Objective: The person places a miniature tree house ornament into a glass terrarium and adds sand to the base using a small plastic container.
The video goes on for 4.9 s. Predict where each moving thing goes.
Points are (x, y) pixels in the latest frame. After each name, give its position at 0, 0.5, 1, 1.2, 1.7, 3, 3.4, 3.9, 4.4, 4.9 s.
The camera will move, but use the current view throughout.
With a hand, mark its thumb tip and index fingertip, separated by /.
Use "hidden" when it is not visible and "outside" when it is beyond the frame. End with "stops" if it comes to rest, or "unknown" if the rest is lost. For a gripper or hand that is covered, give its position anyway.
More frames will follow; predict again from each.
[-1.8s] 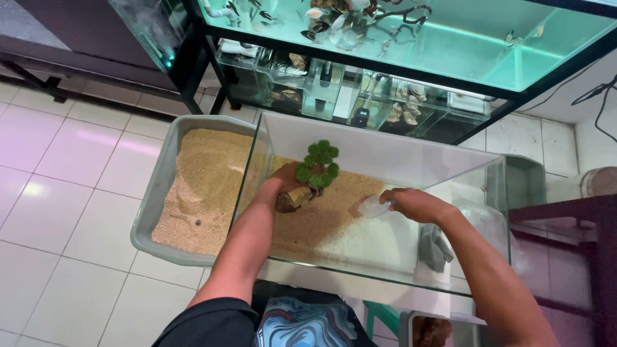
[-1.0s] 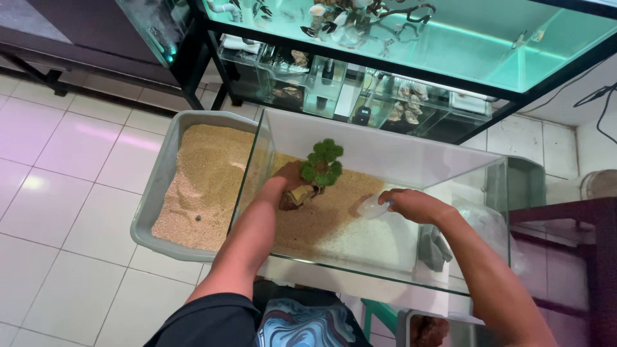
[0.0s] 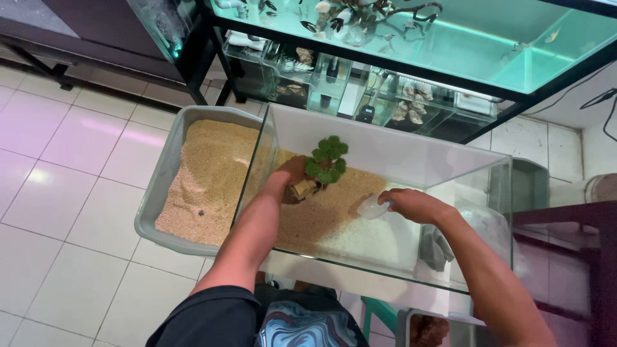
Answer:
clear plastic bottle scoop with blue cap: (374, 206) (372, 208) (371, 211) (370, 213) (359, 213) (314, 212) (314, 212) (313, 207) (309, 212) (296, 212)
left hand: (319, 181)/(311, 168) (317, 180)/(309, 167) (317, 184)/(312, 169) (308, 183)/(306, 165) (308, 172)/(307, 159) (301, 200)/(302, 196) (300, 204)/(305, 196) (297, 217)/(316, 173) (305, 232)/(321, 193) (289, 228)/(292, 204)
right hand: (388, 209)/(382, 203) (386, 210)/(380, 203) (386, 212)/(380, 207) (385, 214)/(379, 207) (370, 220)/(369, 207) (320, 228)/(322, 213) (324, 228)/(324, 211) (323, 225)/(323, 206) (320, 230)/(326, 212) (330, 221)/(325, 208)

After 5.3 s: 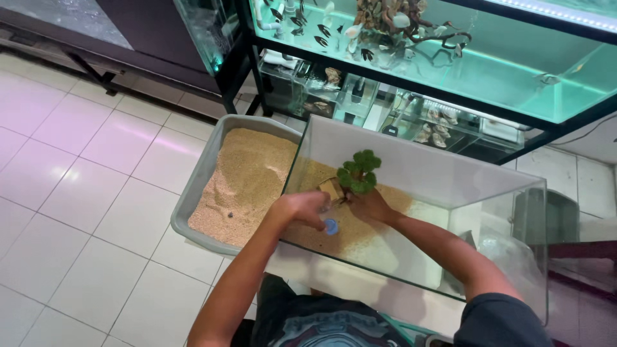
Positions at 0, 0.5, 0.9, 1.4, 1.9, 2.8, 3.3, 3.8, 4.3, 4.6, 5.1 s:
right hand: (348, 194)/(342, 183) (348, 189)/(343, 187) (355, 188)/(347, 187) (355, 192)/(349, 189) (350, 194)/(345, 188) (351, 190)/(349, 189) (350, 191)/(347, 191) (356, 188)/(354, 188) (350, 190)/(347, 190) (356, 199)/(353, 181) (346, 230)/(346, 213)

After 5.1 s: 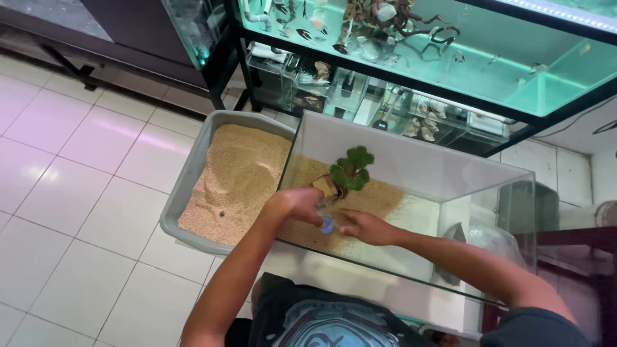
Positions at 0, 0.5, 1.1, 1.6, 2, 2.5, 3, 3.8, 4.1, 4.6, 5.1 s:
clear plastic bottle scoop with blue cap: (324, 216) (340, 199) (335, 203) (337, 196) (333, 201) (327, 195) (327, 186) stops
left hand: (323, 230)/(319, 211) (337, 216)/(346, 184) (340, 183)/(351, 181) (335, 182)/(346, 165) (334, 172)/(347, 181) (325, 167)/(338, 176) (324, 158)/(335, 168) stops
right hand: (338, 228)/(337, 210) (343, 219)/(343, 190) (329, 218)/(339, 191) (334, 214)/(342, 195) (332, 217)/(335, 196) (368, 215)/(366, 194) (345, 190)/(344, 186) (346, 186)/(342, 184) (343, 184)/(339, 184) (346, 178)/(340, 181) (336, 189)/(333, 183)

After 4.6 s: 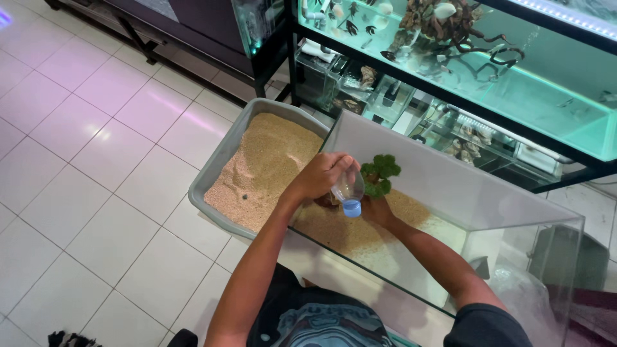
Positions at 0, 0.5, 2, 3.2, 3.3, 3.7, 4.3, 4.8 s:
clear plastic bottle scoop with blue cap: (347, 188) (347, 186) (347, 188) (348, 187) (347, 188) (345, 178) (343, 161) (343, 164)
left hand: (353, 159)/(358, 176) (353, 159)/(360, 174) (352, 160)/(360, 173) (354, 160)/(360, 173) (353, 160)/(360, 174) (344, 148)/(357, 159) (329, 134)/(346, 135) (331, 136)/(346, 138)
right hand: (371, 185)/(364, 187) (358, 194)/(357, 188) (352, 197)/(354, 196) (351, 197)/(354, 195) (349, 198)/(353, 192) (350, 197)/(355, 183) (355, 195)/(359, 183) (356, 195)/(357, 188)

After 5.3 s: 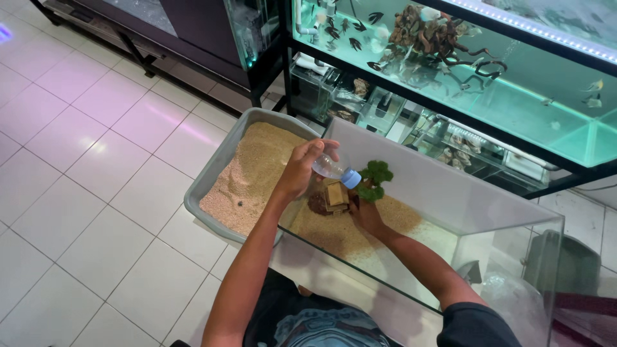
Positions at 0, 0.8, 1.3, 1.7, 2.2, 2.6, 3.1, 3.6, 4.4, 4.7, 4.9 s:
clear plastic bottle scoop with blue cap: (333, 168) (331, 169) (332, 169) (332, 170) (336, 167) (335, 169) (341, 175) (342, 181) (269, 180) (251, 178) (248, 195)
left hand: (322, 142)/(337, 143) (321, 142)/(336, 145) (323, 143)/(338, 146) (323, 143)/(338, 145) (324, 140)/(340, 144) (326, 141)/(342, 143) (335, 149)/(348, 152) (336, 162)/(349, 160) (258, 144)/(279, 157) (230, 177)/(237, 183) (232, 199)/(237, 201)
right hand: (349, 201)/(350, 201) (350, 204)/(351, 193) (351, 203)/(351, 196) (350, 203)/(351, 191) (346, 209)/(350, 185) (350, 241)/(345, 222) (346, 225)/(345, 228) (359, 198)/(364, 185) (271, 206)/(278, 180) (254, 205)/(249, 186) (252, 207)/(251, 196)

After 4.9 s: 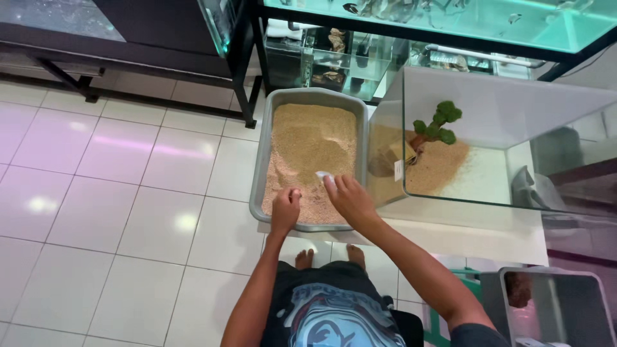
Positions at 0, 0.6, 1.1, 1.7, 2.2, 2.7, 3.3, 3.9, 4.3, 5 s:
clear plastic bottle scoop with blue cap: (323, 177) (322, 209) (315, 194) (304, 160) (379, 131) (473, 145) (456, 173) (406, 188) (402, 193) (400, 190)
left hand: (297, 190)/(300, 190) (302, 200)/(305, 192) (273, 175)/(287, 170) (274, 140)/(291, 132) (351, 98)/(372, 97) (449, 109)/(471, 111) (450, 152)/(444, 162) (441, 128)/(444, 128) (432, 124)/(441, 113) (430, 129)/(444, 112)
right hand: (332, 188)/(326, 178) (335, 218)/(336, 215) (331, 198)/(325, 189) (323, 166)/(314, 149) (397, 149)/(398, 117) (484, 172)/(491, 152) (473, 182)/(468, 174) (411, 197)/(405, 192) (406, 199)/(403, 198) (404, 195)/(400, 197)

